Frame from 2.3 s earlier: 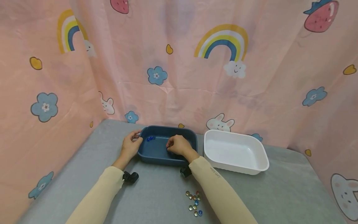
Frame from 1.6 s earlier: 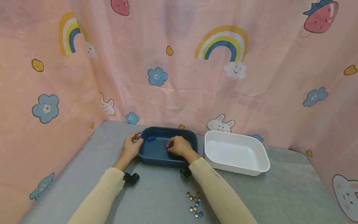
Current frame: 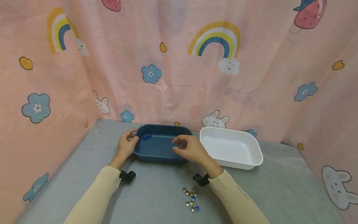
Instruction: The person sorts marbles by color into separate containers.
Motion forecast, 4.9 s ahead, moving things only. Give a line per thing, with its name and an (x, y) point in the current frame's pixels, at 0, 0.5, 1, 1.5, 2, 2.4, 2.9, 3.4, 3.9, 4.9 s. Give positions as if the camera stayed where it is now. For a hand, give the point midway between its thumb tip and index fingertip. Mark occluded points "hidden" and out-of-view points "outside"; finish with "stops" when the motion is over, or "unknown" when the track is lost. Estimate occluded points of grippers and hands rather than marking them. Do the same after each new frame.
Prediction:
blue glass marble: (197, 208) (197, 208) (197, 208) (197, 208) (197, 208) (197, 208) (197, 208) (197, 208) (197, 208) (196, 200)
right hand: (178, 146) (184, 154) (191, 165) (198, 181) (201, 196) (200, 208) (200, 210) (200, 208) (201, 207) (201, 199)

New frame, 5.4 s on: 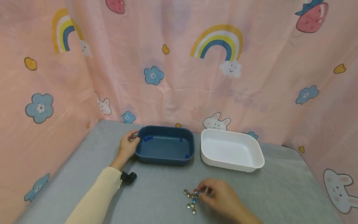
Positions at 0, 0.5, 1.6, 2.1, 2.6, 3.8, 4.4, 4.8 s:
blue glass marble: (199, 193) (199, 182) (195, 161) (191, 155) (184, 148) (168, 140) (164, 143) (163, 145)
right hand: (204, 192) (205, 182) (200, 161) (196, 154) (189, 147) (173, 141) (169, 143) (169, 145)

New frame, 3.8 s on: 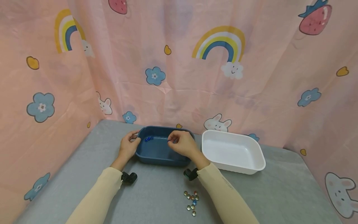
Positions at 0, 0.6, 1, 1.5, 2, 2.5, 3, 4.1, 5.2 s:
blue glass marble: (168, 141) (164, 143) (164, 146) (164, 149) (165, 150) hidden hidden (169, 157) (169, 157)
right hand: (174, 142) (170, 144) (170, 146) (170, 149) (170, 149) (171, 146) (171, 144) (180, 149) (191, 170)

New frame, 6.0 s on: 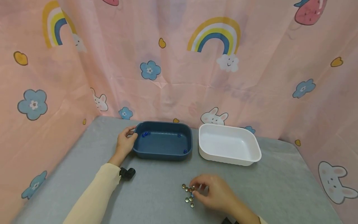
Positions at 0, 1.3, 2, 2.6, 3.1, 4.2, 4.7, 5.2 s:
blue glass marble: (192, 195) (193, 195) (193, 195) (194, 194) (194, 187) (186, 153) (177, 145) (168, 141)
right hand: (197, 188) (198, 195) (199, 194) (199, 194) (199, 186) (191, 153) (182, 145) (173, 141)

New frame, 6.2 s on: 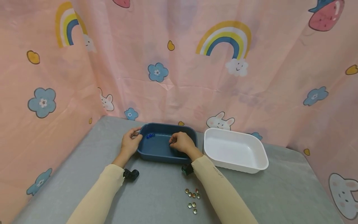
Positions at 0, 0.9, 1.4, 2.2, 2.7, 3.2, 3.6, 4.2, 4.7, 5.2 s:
blue glass marble: (170, 145) (170, 147) (153, 137) stops
right hand: (175, 144) (175, 146) (177, 141) (198, 135) (219, 137) (243, 141) (260, 145) (266, 147) stops

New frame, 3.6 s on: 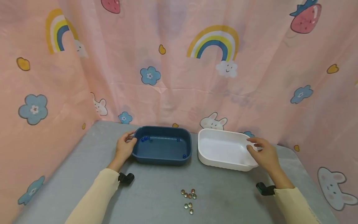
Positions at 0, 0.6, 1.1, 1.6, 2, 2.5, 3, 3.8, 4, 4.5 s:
left hand: (141, 134) (141, 134) (141, 133) (136, 131) (142, 140) (170, 164) (184, 180) (189, 190) stops
right hand: (251, 143) (257, 144) (258, 145) stops

